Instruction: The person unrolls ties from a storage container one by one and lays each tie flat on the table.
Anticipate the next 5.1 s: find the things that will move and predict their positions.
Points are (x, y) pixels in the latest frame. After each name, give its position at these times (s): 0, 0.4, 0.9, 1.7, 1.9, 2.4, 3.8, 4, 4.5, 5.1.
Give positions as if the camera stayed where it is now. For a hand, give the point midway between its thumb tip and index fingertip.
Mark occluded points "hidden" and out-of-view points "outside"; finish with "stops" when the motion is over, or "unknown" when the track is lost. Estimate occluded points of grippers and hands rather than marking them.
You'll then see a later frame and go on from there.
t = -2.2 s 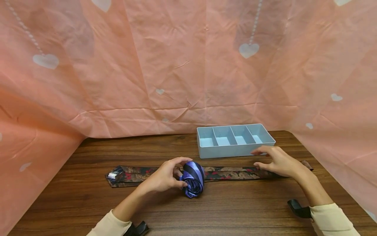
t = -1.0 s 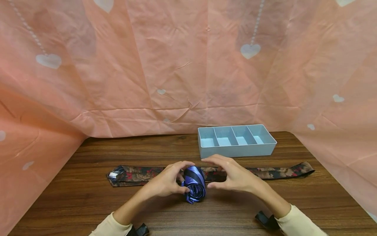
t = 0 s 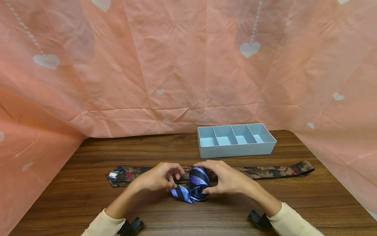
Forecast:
left hand: (183, 180) (181, 185) (179, 191) (178, 195) (178, 194) (179, 187) stops
right hand: (201, 178) (203, 178) (204, 179) (205, 179) (205, 179) (206, 179) (215, 179) stops

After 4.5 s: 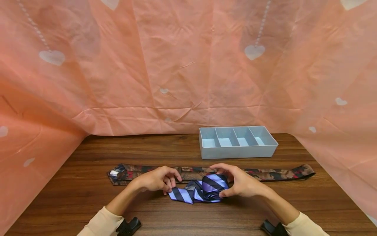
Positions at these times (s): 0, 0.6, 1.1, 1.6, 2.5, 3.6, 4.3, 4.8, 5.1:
blue and navy striped tie: (203, 191) (203, 191) (204, 191) (204, 191) (211, 191) (217, 191) (217, 191) (222, 191) (225, 191)
right hand: (217, 181) (218, 181) (222, 179) (227, 178) (237, 177) (248, 181) (245, 179) (259, 176) (266, 177)

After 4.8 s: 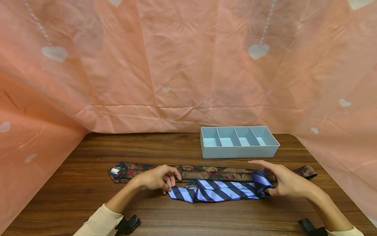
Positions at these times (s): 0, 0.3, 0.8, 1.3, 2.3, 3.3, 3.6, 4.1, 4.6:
blue and navy striped tie: (223, 191) (225, 191) (230, 191) (231, 190) (217, 189) (168, 191) (161, 190) stops
right hand: (261, 176) (267, 177) (275, 180) (276, 182) (266, 174) (219, 176) (213, 177) (212, 179) (214, 181)

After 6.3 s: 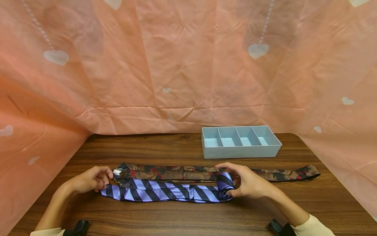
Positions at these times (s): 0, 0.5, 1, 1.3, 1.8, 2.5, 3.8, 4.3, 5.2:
blue and navy striped tie: (168, 192) (172, 192) (173, 192) (173, 192) (173, 192) (174, 192) (182, 193) (185, 193) (185, 193)
right hand: (224, 181) (233, 182) (237, 181) (237, 182) (233, 183) (235, 181) (256, 179) (260, 185) (255, 189)

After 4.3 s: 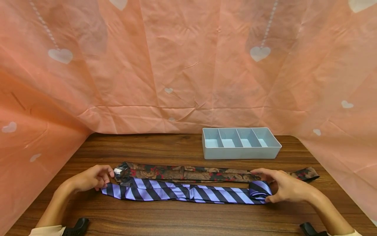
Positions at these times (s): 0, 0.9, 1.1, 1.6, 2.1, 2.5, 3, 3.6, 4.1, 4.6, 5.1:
blue and navy striped tie: (186, 193) (186, 193) (186, 193) (188, 193) (191, 193) (193, 193) (195, 194) (197, 194) stops
right hand: (260, 186) (254, 189) (254, 190) (262, 184) (270, 182) (275, 183) (278, 185) (280, 191) (278, 192) (277, 193) (283, 185)

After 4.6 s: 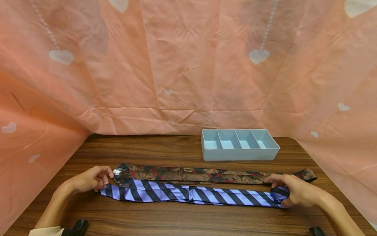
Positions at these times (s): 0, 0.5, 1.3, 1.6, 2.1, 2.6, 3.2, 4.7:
blue and navy striped tie: (196, 195) (198, 194) (202, 195) (203, 195) (204, 195) (204, 195) (207, 195) (212, 196)
right hand: (276, 194) (281, 186) (294, 180) (297, 187) (298, 192) (295, 190) (302, 177) (325, 192)

